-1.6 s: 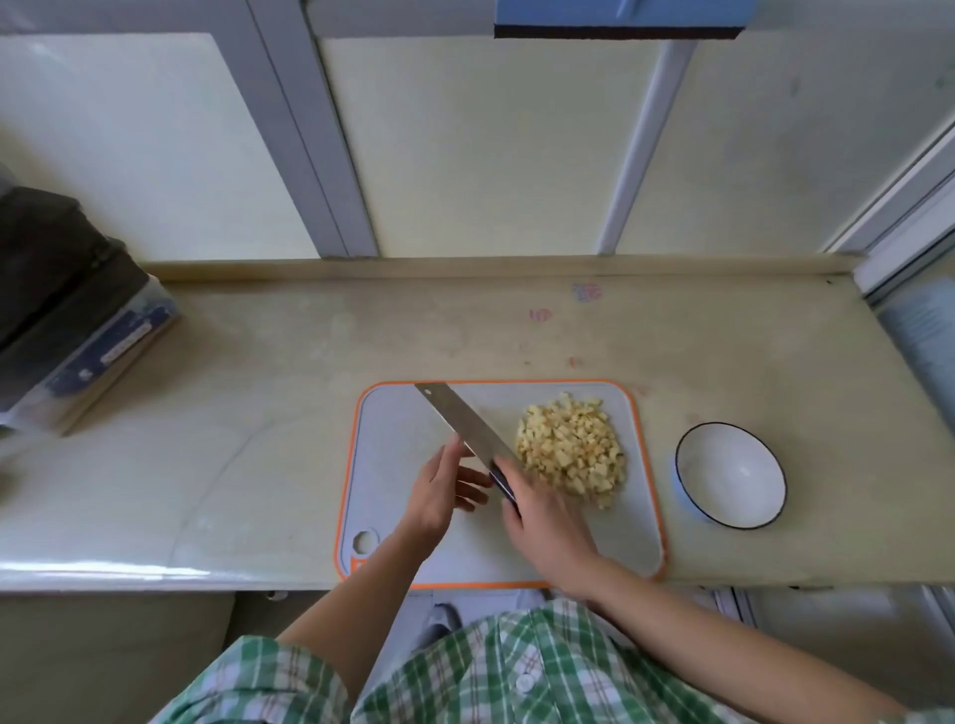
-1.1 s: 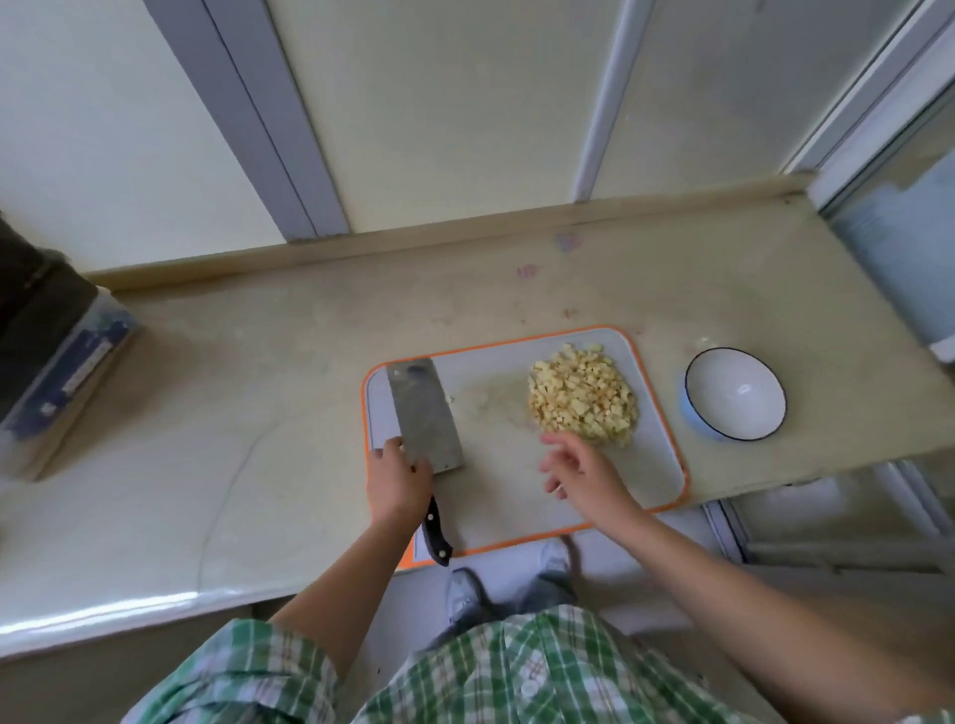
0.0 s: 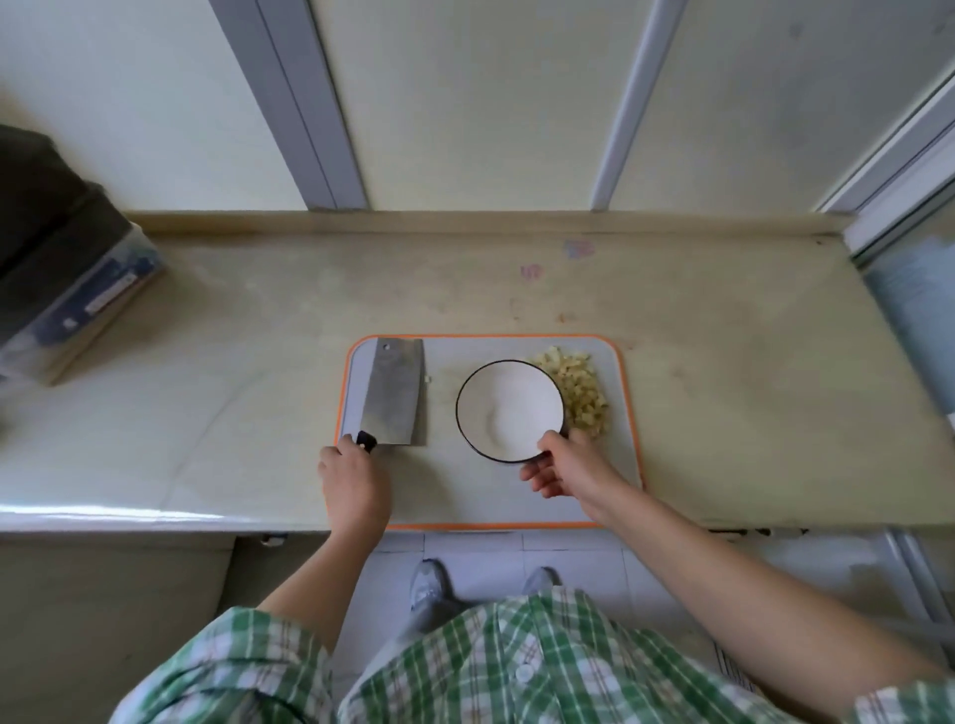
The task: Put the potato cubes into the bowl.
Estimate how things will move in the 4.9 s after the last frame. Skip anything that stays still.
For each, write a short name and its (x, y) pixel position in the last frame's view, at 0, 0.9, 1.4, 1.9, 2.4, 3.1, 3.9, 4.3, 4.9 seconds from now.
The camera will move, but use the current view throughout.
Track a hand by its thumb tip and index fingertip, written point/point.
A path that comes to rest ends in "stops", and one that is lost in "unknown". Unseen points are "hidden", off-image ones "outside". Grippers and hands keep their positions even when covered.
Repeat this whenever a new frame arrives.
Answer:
cleaver with black handle: (386, 415) (426, 337) (476, 385) (451, 397) (484, 399) (483, 418) (650, 414) (639, 410) (606, 412)
white bowl with dark rim: (510, 411) (397, 409) (397, 409) (397, 409) (397, 409) (360, 408) (389, 397) stops
left hand: (362, 467)/(355, 450) (406, 409)/(433, 404) (425, 420)/(435, 389) (433, 407)/(434, 368) (383, 423)/(361, 401) (318, 422)/(328, 420) (494, 405)/(490, 378) (518, 394)/(490, 369) (578, 375)/(553, 349)
right hand: (543, 448)/(529, 452) (437, 373)/(422, 380) (487, 399)/(485, 409) (468, 417)/(465, 426) (504, 416)/(505, 427) (496, 439)/(490, 433) (670, 420)/(665, 449) (656, 421)/(668, 446) (617, 421)/(628, 445)

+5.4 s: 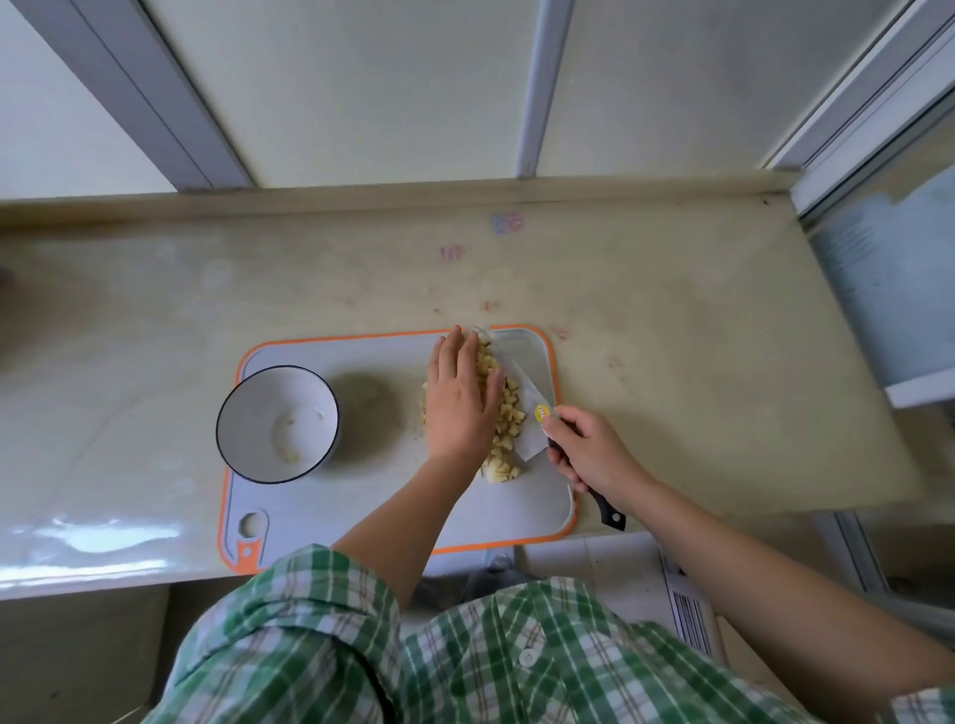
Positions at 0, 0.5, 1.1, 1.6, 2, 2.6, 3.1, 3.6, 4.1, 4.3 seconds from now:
cleaver with black handle: (528, 406) (407, 409) (335, 436) (309, 434) (295, 405) (301, 392) (323, 379) (329, 385) (339, 394) (330, 376)
pile of diced potato cubes: (498, 409) (378, 406) (315, 431) (299, 440) (295, 430) (291, 440) stops
left hand: (495, 364)/(472, 338) (351, 366)/(332, 343) (274, 402)/(270, 384) (267, 406)/(293, 421) (282, 404)/(310, 385) (292, 413)/(299, 411) (279, 413)/(289, 414) (286, 415)/(282, 413) (276, 427)/(296, 404) (247, 413)/(263, 389)
right hand: (541, 415)/(555, 441) (424, 404)/(439, 429) (345, 414)/(361, 433) (321, 411)/(309, 410) (341, 413)/(281, 396) (312, 343)/(302, 359) (356, 336)/(334, 344) (356, 354)/(346, 355) (367, 362)/(361, 364) (359, 382)/(357, 360)

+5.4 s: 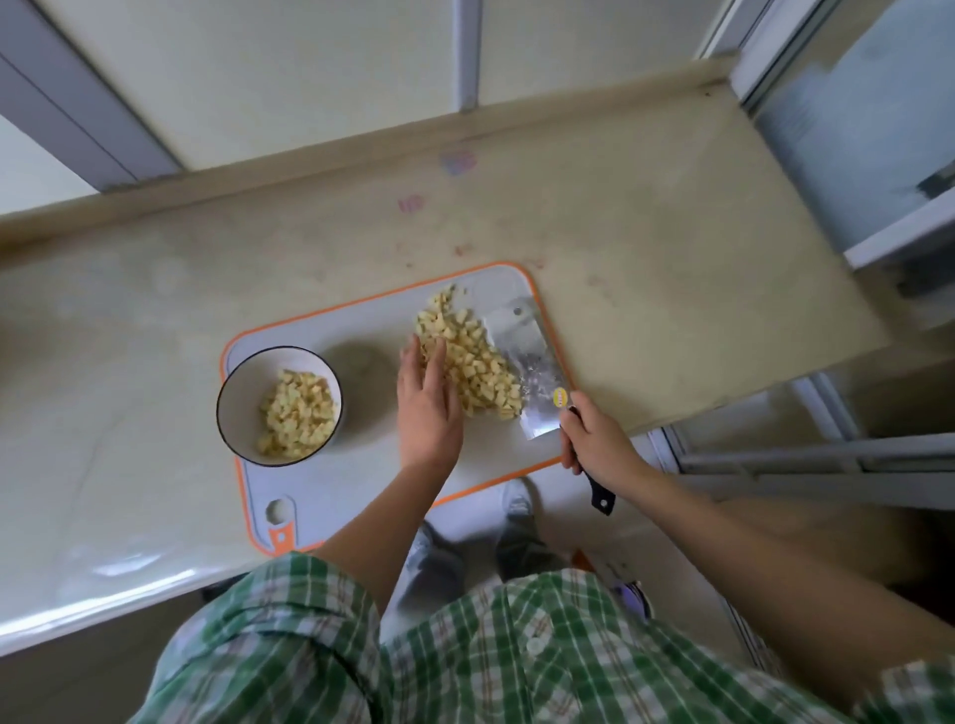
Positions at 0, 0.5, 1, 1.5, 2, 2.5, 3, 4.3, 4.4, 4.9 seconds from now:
cleaver with black handle: (542, 385) (507, 380) (530, 377) (474, 383) (362, 411) (312, 382) (281, 365) (310, 369) (318, 367) (338, 368)
pile of diced potato cubes: (298, 413) (298, 413) (488, 372) (432, 394) (317, 434) (271, 414) (256, 454) stops
left hand: (448, 382)/(441, 339) (468, 371)/(450, 332) (443, 363)/(430, 336) (335, 357)/(336, 338) (231, 407)/(250, 380) (233, 389)/(256, 365) (271, 364)/(308, 333) (266, 395)/(284, 348) (261, 400)/(275, 357) (255, 392)/(282, 369)
right hand: (563, 410)/(556, 418) (523, 405)/(525, 418) (554, 393)/(555, 399) (503, 382)/(519, 391) (383, 393)/(391, 398) (309, 353)/(291, 359) (288, 386)/(273, 361) (327, 337)/(319, 346) (340, 332)/(328, 339) (366, 335)/(352, 342)

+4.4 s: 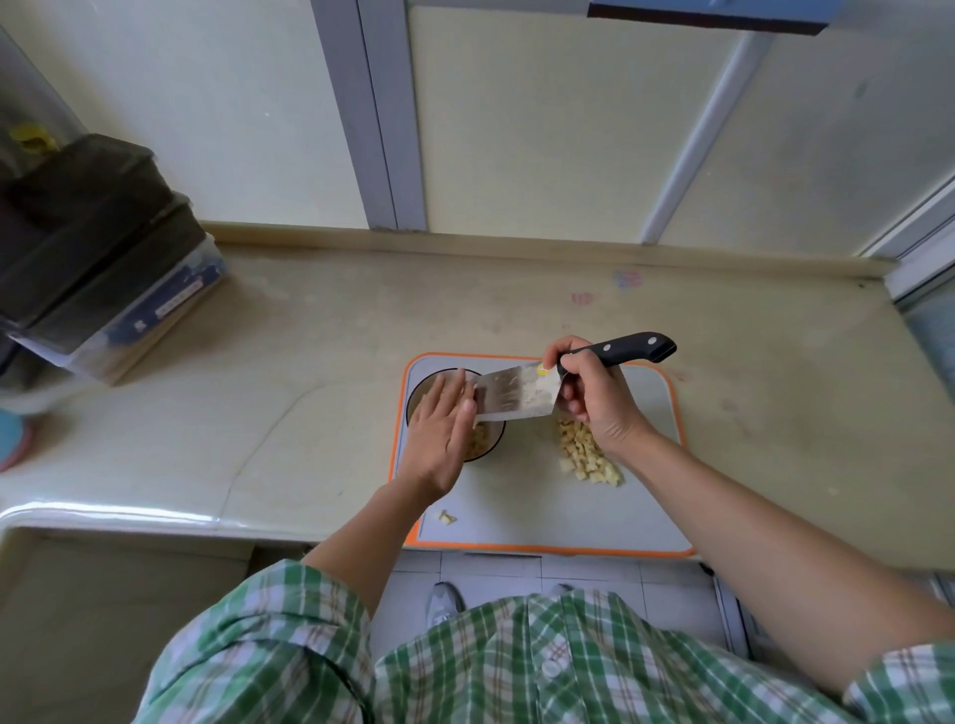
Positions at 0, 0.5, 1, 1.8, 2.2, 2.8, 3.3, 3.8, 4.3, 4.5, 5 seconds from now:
cleaver with black handle: (534, 387) (545, 393) (545, 390) (566, 407) (474, 490) (562, 451) (580, 445) (627, 371) (645, 374) (623, 391) (627, 400)
white bowl with dark rim: (455, 415) (455, 415) (455, 415) (448, 412) (346, 426) (387, 432) (444, 410) (455, 412) stops
pile of diced potato cubes: (477, 434) (477, 434) (477, 434) (444, 420) (350, 436) (393, 441) (446, 418) (463, 418) stops
left hand: (466, 400)/(468, 375) (457, 394)/(468, 386) (456, 419)/(471, 388) (411, 437)/(419, 431) (320, 470)/(337, 463) (357, 477)/(376, 472) (407, 434)/(421, 437) (461, 408)/(457, 375) (544, 417)/(552, 399) (535, 426)/(533, 391) (544, 431)/(534, 391)
right hand: (563, 367)/(549, 370) (578, 376)/(563, 377) (579, 384)/(568, 380) (575, 420)/(570, 418) (508, 519)/(494, 485) (588, 476)/(577, 457) (600, 474)/(596, 450) (645, 414)/(643, 399) (674, 393)/(654, 372) (669, 416)/(643, 397) (666, 419)/(643, 402)

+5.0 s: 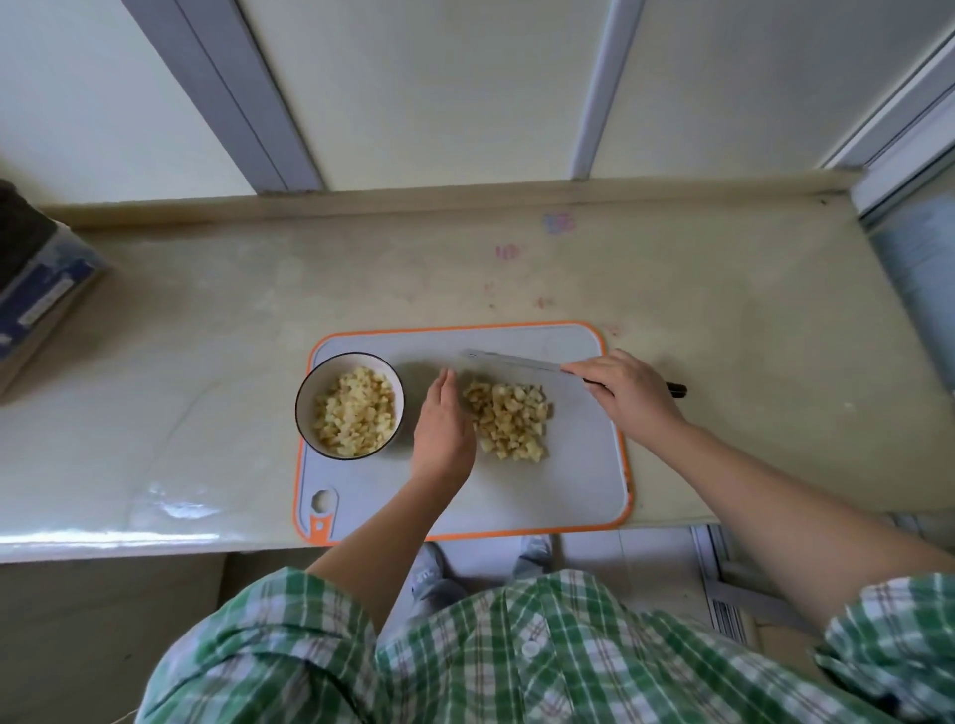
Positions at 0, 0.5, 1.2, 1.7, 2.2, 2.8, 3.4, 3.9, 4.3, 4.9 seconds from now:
cleaver with black handle: (549, 367) (609, 396) (570, 415) (550, 414) (557, 391) (442, 400) (390, 373) (381, 362) (387, 375) (437, 376)
left hand: (456, 413)/(446, 368) (472, 399)/(464, 366) (500, 396)/(477, 367) (523, 393)/(491, 361) (546, 362)/(518, 336) (417, 377)/(413, 371) (371, 374)/(375, 381) (353, 389)/(362, 373) (387, 366)/(383, 329) (346, 373)/(350, 348)
right hand: (592, 384)/(566, 368) (631, 408)/(631, 410) (598, 433)/(593, 404) (569, 432)/(563, 402) (576, 396)/(565, 374) (453, 389)/(442, 374) (432, 368)/(389, 348) (394, 313)/(399, 329) (402, 334)/(401, 346) (476, 335)/(464, 345)

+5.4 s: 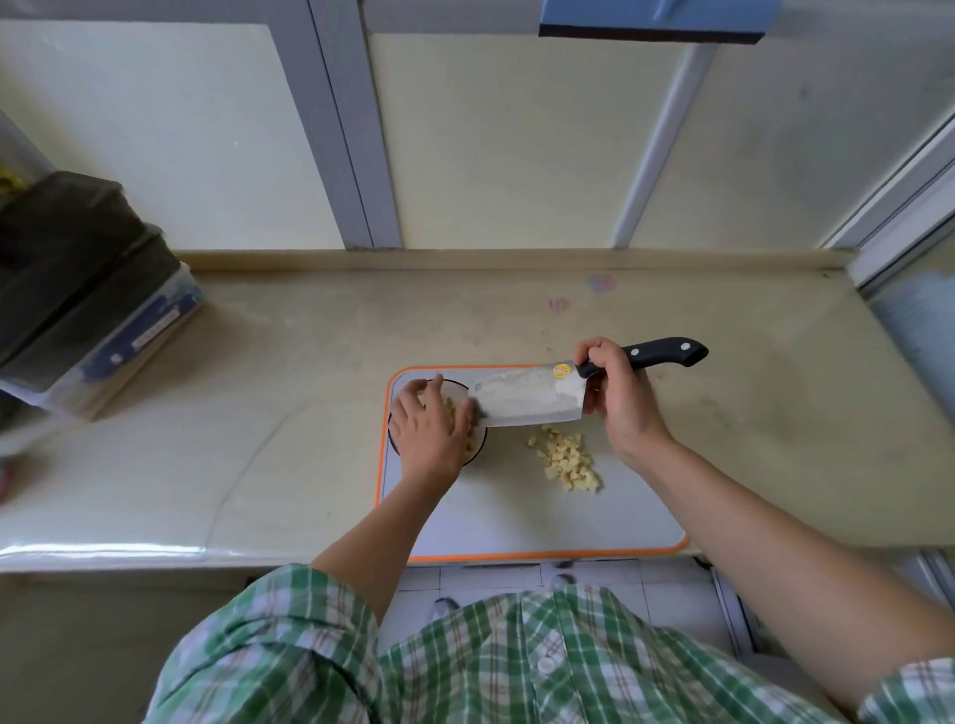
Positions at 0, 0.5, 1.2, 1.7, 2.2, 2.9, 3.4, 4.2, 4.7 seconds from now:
cleaver with black handle: (549, 390) (620, 376) (636, 486) (582, 475) (593, 457) (531, 424) (498, 395) (521, 389) (534, 388)
left hand: (459, 397)/(434, 376) (502, 417)/(515, 428) (535, 435)/(521, 410) (564, 428)/(547, 404) (582, 411)/(564, 392) (492, 386)/(500, 385) (492, 391)/(489, 400) (463, 396)/(464, 401) (460, 386)/(463, 373)
right hand: (593, 357)/(579, 364) (644, 417)/(626, 393) (661, 522)/(662, 489) (596, 501)/(599, 472) (602, 470)/(599, 448) (549, 413)/(525, 394) (525, 399)/(497, 386) (538, 383)/(537, 372) (552, 370)/(559, 373)

